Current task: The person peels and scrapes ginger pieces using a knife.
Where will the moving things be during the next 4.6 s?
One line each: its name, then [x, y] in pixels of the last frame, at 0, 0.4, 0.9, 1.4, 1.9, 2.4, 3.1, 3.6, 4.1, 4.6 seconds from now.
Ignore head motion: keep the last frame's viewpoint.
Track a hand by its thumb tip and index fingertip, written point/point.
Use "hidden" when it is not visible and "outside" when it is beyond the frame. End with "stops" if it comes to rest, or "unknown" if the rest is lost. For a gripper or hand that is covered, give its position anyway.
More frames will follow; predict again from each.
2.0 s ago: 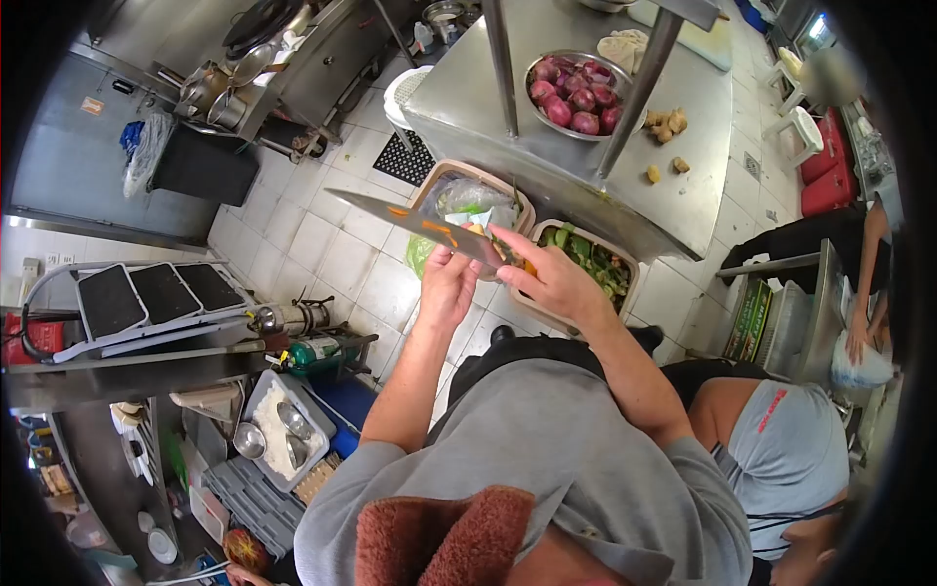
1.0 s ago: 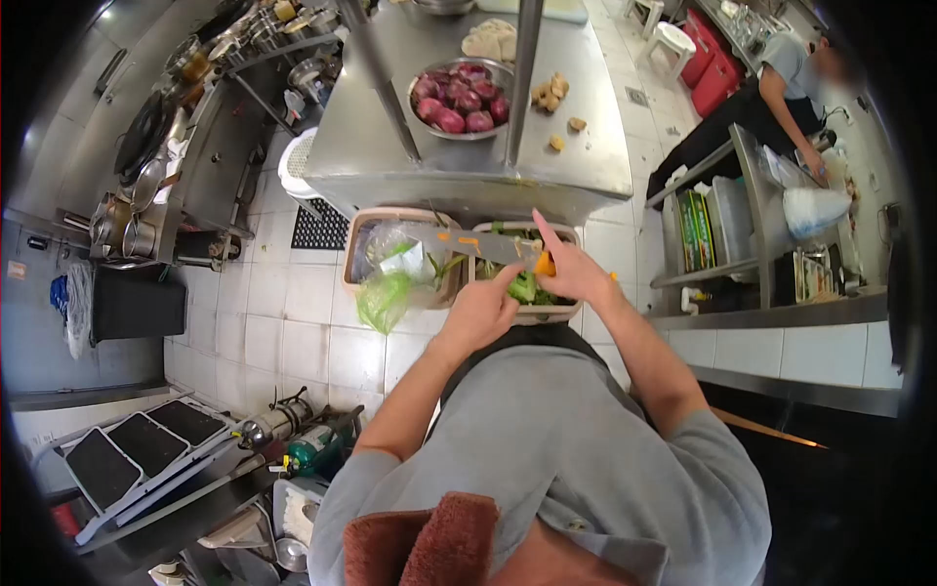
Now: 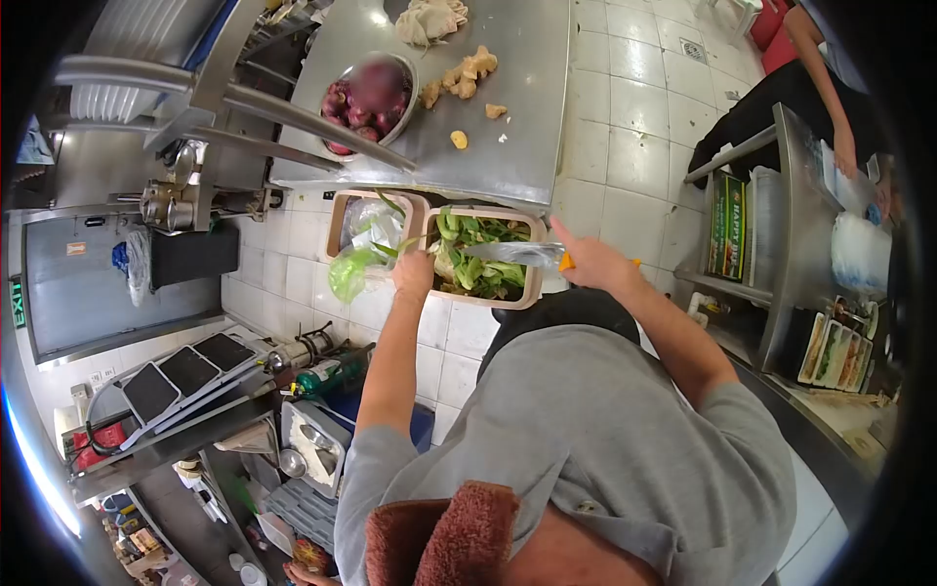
large knife with orange handle: [524, 255] [511, 260] [508, 258] [464, 251] [391, 253] [357, 275] [319, 291] [323, 310] [326, 300] [333, 304]
small ginger knob: [495, 111] [495, 111] [500, 131] [390, 260] [369, 279] [372, 289] [376, 291] [379, 276] stops
left hand: [428, 261]/[421, 256] [447, 135]/[453, 118] [496, 124]/[508, 108] [391, 275]/[376, 258] [352, 303]/[347, 273] [353, 302]/[358, 289] [368, 299]/[363, 288] stops
right hand: [568, 271]/[556, 214] [554, 276]/[539, 224] [551, 282]/[537, 229] [528, 274]/[513, 242] [441, 285]/[416, 251] [390, 314]/[386, 278] [381, 311]/[369, 274] [387, 316]/[374, 274] [384, 309]/[382, 276] [396, 310]/[391, 272]

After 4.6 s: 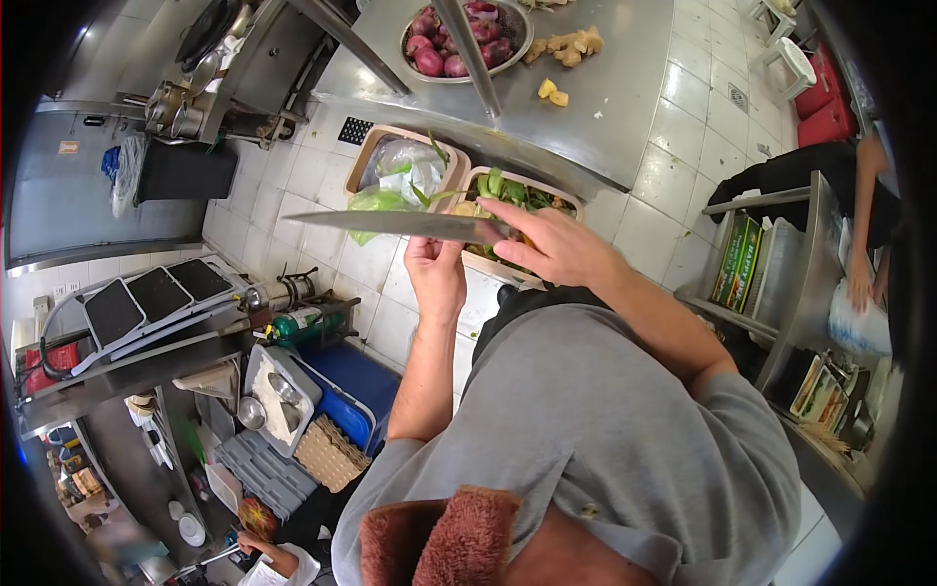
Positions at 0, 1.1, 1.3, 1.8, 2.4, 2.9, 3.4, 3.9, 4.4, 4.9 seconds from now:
large knife with orange handle: [410, 224] [432, 136] [410, 171] [392, 198] [382, 243] [383, 228] [383, 221] [386, 200] [400, 197] [367, 243]
small ginger knob: [466, 209] [454, 214] [444, 205] [437, 216] [438, 216] [441, 208] [452, 208] [440, 217] [428, 226] [434, 228]
left hand: [455, 229]/[448, 211] [450, 229]/[443, 209] [430, 218]/[431, 196] [430, 224]/[429, 202] [427, 234]/[422, 210] [438, 228]/[431, 204] [444, 231]/[444, 214] [462, 244]/[462, 230] [421, 239]/[420, 217] [436, 253]/[435, 238]
right hand: [499, 248]/[490, 205] [495, 192]/[495, 203] [489, 211]/[486, 179] [475, 242]/[458, 192] [476, 268]/[451, 209] [481, 259]/[460, 202] [476, 253]/[456, 192] [467, 229]/[465, 204] [471, 234]/[464, 194] [463, 271]/[442, 218]

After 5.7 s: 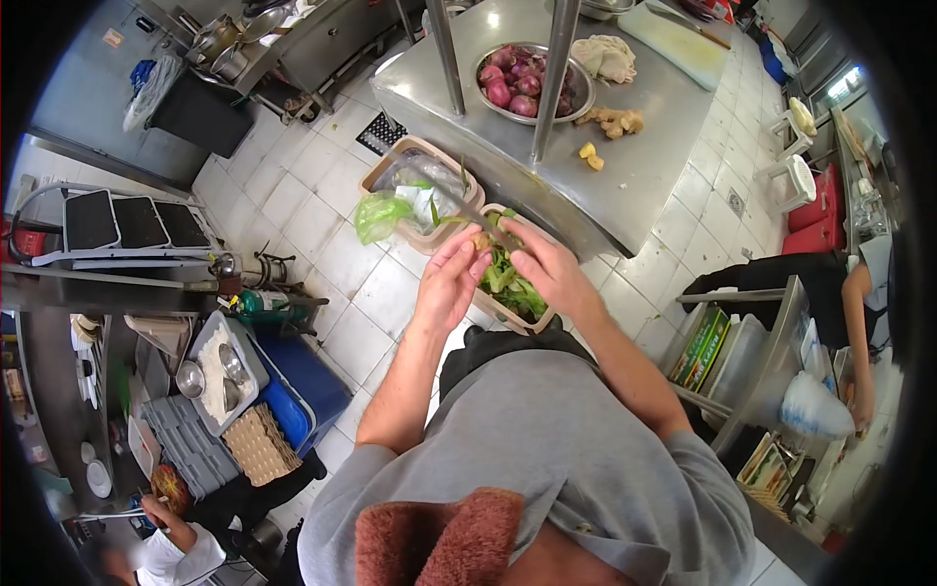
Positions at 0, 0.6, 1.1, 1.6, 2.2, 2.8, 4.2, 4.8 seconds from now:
large knife with orange handle: [466, 209] [423, 213] [433, 206] [429, 231] [424, 224] [423, 217] [425, 188] [418, 227]
right hand: [514, 256]/[510, 224] [498, 260]/[498, 226] [511, 255]/[503, 219] [512, 273]/[503, 223] [493, 271]/[496, 232] [492, 264]/[493, 234] [497, 249]/[497, 215] [498, 276]/[492, 229]

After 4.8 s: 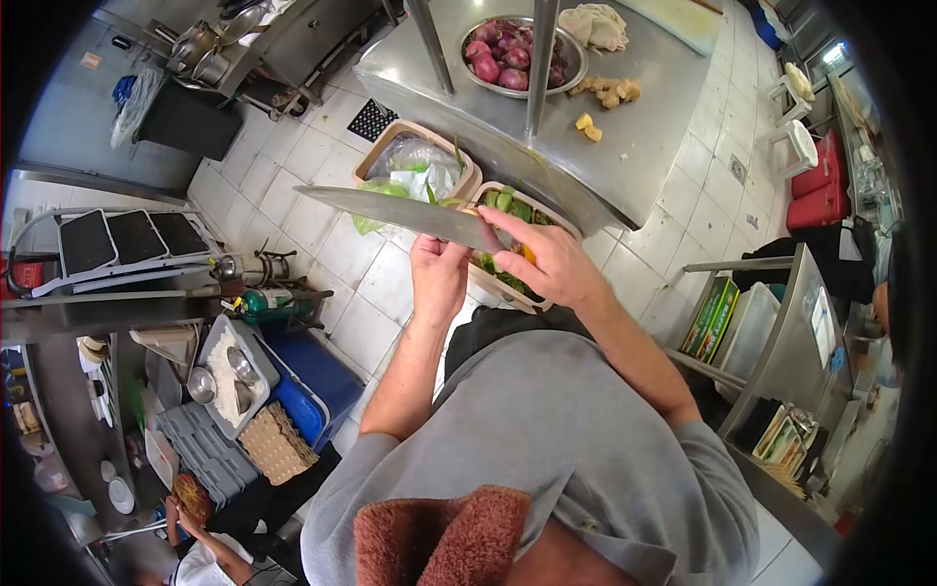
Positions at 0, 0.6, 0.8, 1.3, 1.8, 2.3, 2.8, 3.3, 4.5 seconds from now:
large knife with orange handle: [410, 214] [417, 189] [434, 152] [401, 216] [416, 163] [406, 207] [401, 180] [405, 205] [388, 191]
small ginger knob: [467, 211] [481, 236] [474, 223] [459, 204] [464, 201] [468, 197] [468, 198] [467, 200] [450, 192]
left hand: [464, 229]/[463, 211] [483, 244]/[484, 234] [469, 230]/[471, 215] [465, 228]/[460, 204] [488, 237]/[485, 221] [457, 217]/[454, 192] [464, 223]/[462, 207] [460, 218]/[457, 193] [447, 211]/[442, 194]
right hand: [499, 260]/[489, 210] [492, 243]/[493, 219] [508, 217]/[504, 189] [492, 258]/[482, 198] [496, 221]/[493, 184] [492, 251]/[487, 189] [483, 243]/[481, 194] [491, 248]/[488, 194] [481, 238]/[470, 185]

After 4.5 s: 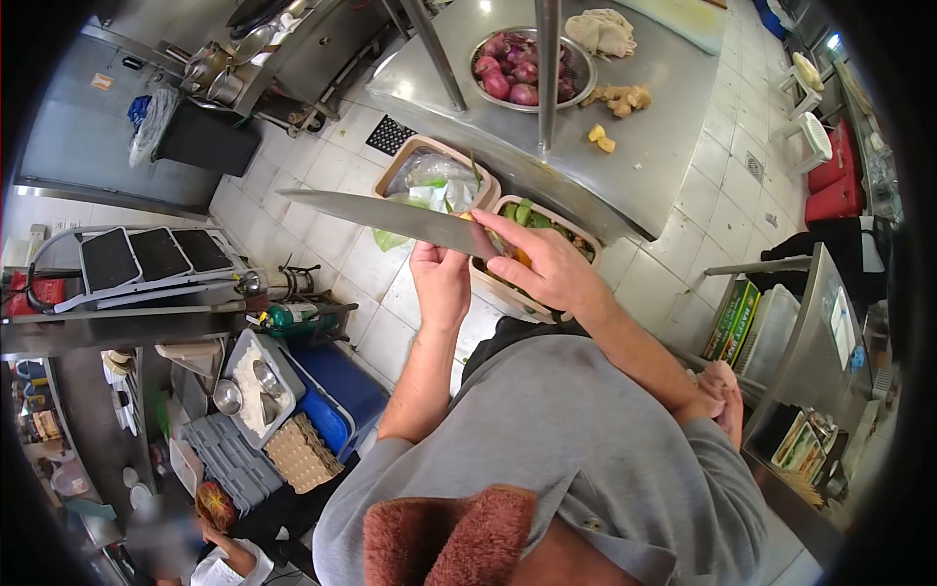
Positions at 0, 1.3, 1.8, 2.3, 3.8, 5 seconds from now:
large knife with orange handle: [403, 220] [363, 189] [410, 184] [404, 208] [470, 226] [509, 192]
small ginger knob: [464, 217] hidden hidden [471, 211] hidden [555, 258]
left hand: [462, 235]/[457, 218] [419, 212]/[416, 194] [469, 239]/[462, 219] [456, 232]/[456, 210] [515, 239]/[514, 225] [562, 268]/[559, 253]
right hand: [495, 263]/[482, 210] [445, 236]/[438, 188] [482, 247]/[483, 204] [483, 271]/[483, 219] [549, 263]/[538, 224] [585, 239]/[565, 212]

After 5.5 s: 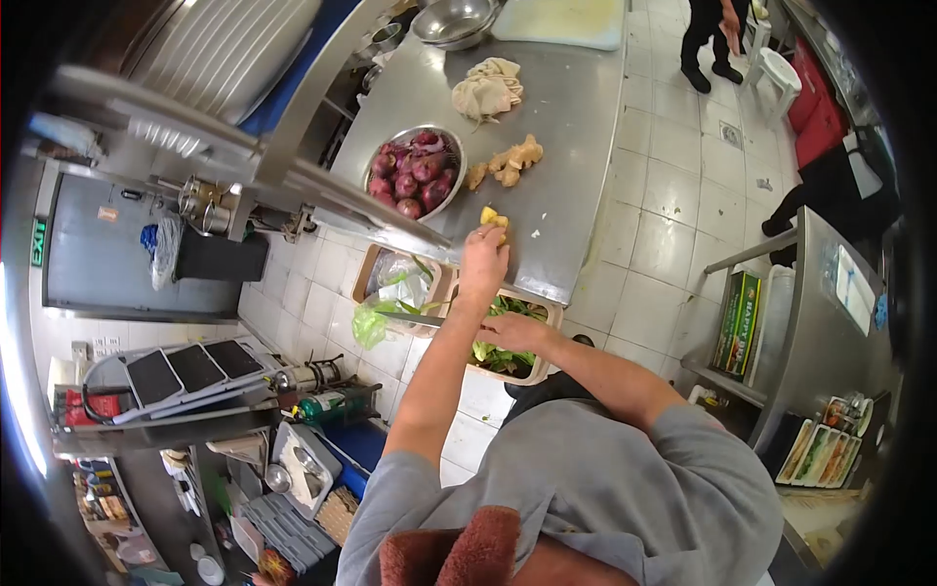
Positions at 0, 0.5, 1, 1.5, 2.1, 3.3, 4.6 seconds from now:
large knife with orange handle: [417, 318] [470, 332] [464, 315] [374, 328] [351, 349] [354, 342] [333, 355]
larger unpeeled ginger chunk: [477, 174] [492, 163] [441, 281] [388, 345] [382, 350] hidden [374, 342]
left hand: [506, 242]/[502, 229] [490, 170]/[487, 167] [430, 292]/[421, 261] [381, 354]/[383, 339] [381, 361]/[378, 348] [400, 348]/[407, 337] [369, 345]/[373, 340]
right hand: [474, 336]/[473, 328] [487, 345]/[478, 323] [484, 326]/[485, 320] [425, 364]/[422, 329] [404, 384]/[400, 347] [403, 372]/[407, 330] [388, 383]/[380, 340]

